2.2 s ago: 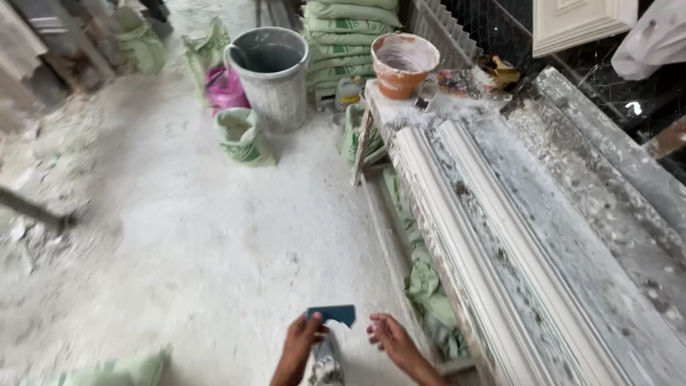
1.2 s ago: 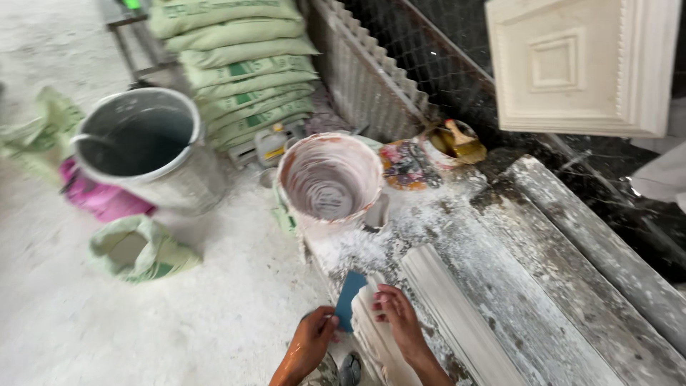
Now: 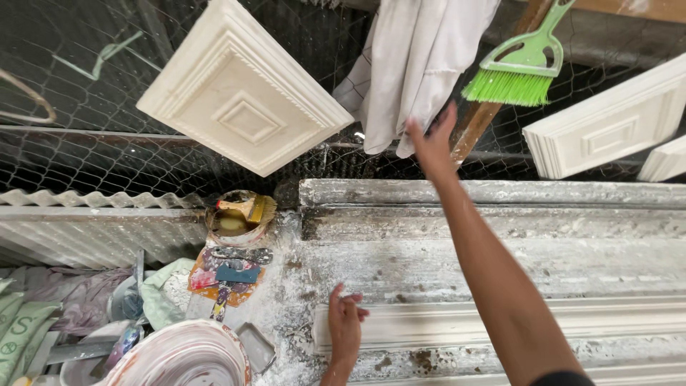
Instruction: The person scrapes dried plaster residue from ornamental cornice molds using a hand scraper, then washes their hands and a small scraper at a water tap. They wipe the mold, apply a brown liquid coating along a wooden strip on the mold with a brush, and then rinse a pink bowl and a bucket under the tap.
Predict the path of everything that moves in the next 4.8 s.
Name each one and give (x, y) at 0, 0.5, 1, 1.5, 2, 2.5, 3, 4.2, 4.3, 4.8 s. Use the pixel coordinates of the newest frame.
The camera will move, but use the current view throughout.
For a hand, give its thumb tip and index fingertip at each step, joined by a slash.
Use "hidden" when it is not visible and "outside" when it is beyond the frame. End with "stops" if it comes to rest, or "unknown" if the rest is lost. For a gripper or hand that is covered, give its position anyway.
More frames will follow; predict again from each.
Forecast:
white cloth: (418, 64) (432, 165) outside outside outside hidden outside outside outside outside
left hand: (350, 299)/(342, 284) (347, 236)/(350, 227) outside outside outside unknown
right hand: (405, 108)/(457, 88) (467, 274)/(481, 263) outside outside outside outside outside outside outside outside

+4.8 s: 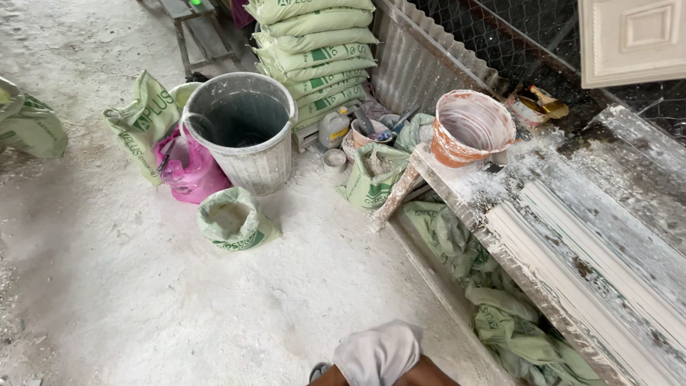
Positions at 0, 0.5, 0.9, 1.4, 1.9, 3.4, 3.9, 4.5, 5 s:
white cloth: (377, 354) (381, 331) (414, 347) (427, 322) (462, 311) outside outside outside outside
long brown cornice mold: (624, 198) (624, 198) (624, 198) (624, 198) (624, 198) (624, 198) (624, 198) outside outside
left hand: (388, 325)/(384, 307) (412, 336)/(409, 315) (454, 350)/(453, 327) (463, 331)/(461, 307) (454, 306)/(454, 281) outside outside (632, 231)/(637, 225) (581, 259)/(588, 257)
right hand: (365, 357)/(363, 347) (445, 297)/(457, 272) (428, 320)/(453, 290) (493, 326)/(462, 287) (550, 321)/(511, 284) outside outside/(685, 333) outside outside

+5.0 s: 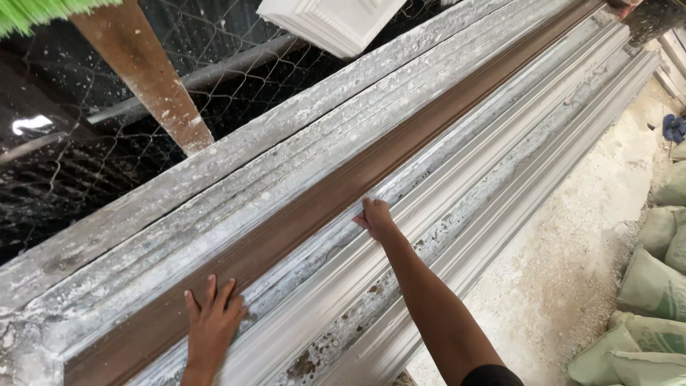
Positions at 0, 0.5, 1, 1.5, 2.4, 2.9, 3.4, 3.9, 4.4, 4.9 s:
long brown cornice mold: (348, 184) (335, 196) (337, 191) (312, 204) (318, 208) (311, 221) (332, 181) stops
left hand: (241, 310)/(237, 299) (234, 321)/(224, 312) (248, 307)/(236, 299) (105, 342)/(70, 362) (257, 284)/(255, 280) (234, 286)/(233, 278) outside outside outside outside
right hand: (362, 190)/(359, 202) (352, 204)/(351, 218) (361, 190)/(361, 200) (330, 232)/(327, 216) (324, 254)/(317, 242) (346, 284)/(339, 276) (230, 343)/(222, 336) (221, 346)/(215, 338) (207, 346)/(204, 339) (181, 358)/(181, 354)

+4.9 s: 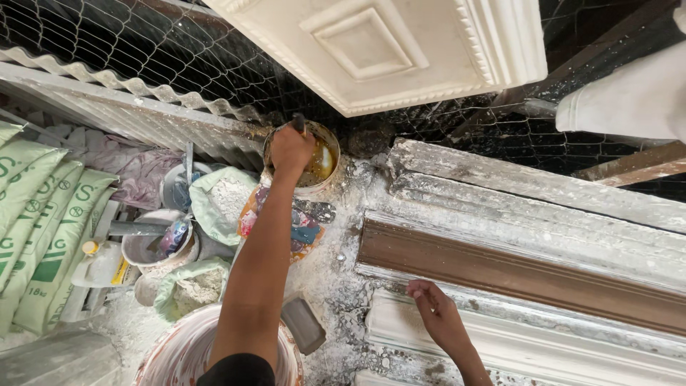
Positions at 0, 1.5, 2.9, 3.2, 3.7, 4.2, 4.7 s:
wooden paintbrush with black and red handle tip: (302, 134) (485, 246) outside outside outside outside outside
left hand: (310, 137)/(299, 133) (454, 256)/(467, 246) outside outside outside outside outside
right hand: (416, 291)/(411, 286) (511, 334)/(502, 322) outside outside outside outside outside

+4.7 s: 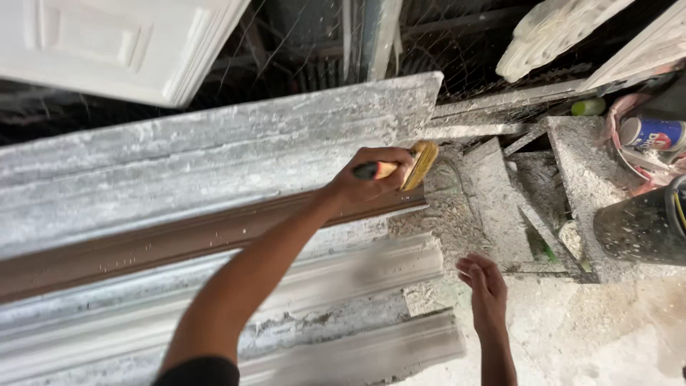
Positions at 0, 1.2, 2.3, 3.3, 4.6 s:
wooden paintbrush with black and red handle tip: (399, 167) (439, 199) (139, 250) outside outside
left hand: (407, 175)/(414, 167) (437, 212)/(433, 203) (137, 264)/(141, 246) outside outside
right hand: (475, 266)/(470, 256) (460, 300)/(453, 290) (214, 318)/(214, 309) outside outside

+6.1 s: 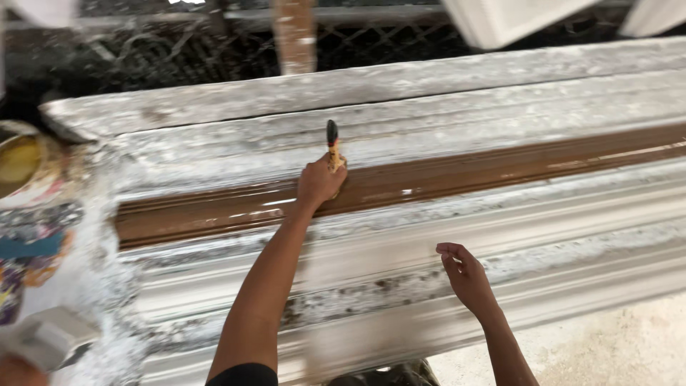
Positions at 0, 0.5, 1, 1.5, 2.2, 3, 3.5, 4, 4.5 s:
wooden paintbrush with black and red handle tip: (334, 152) (435, 132) (540, 122) (642, 124) outside outside outside outside (607, 127)
left hand: (345, 166)/(339, 159) (445, 147)/(436, 141) (547, 138)/(538, 124) (646, 133)/(636, 122) outside outside outside outside (619, 131)/(601, 128)
right hand: (445, 254)/(440, 248) (609, 271)/(600, 260) outside outside outside outside outside outside outside

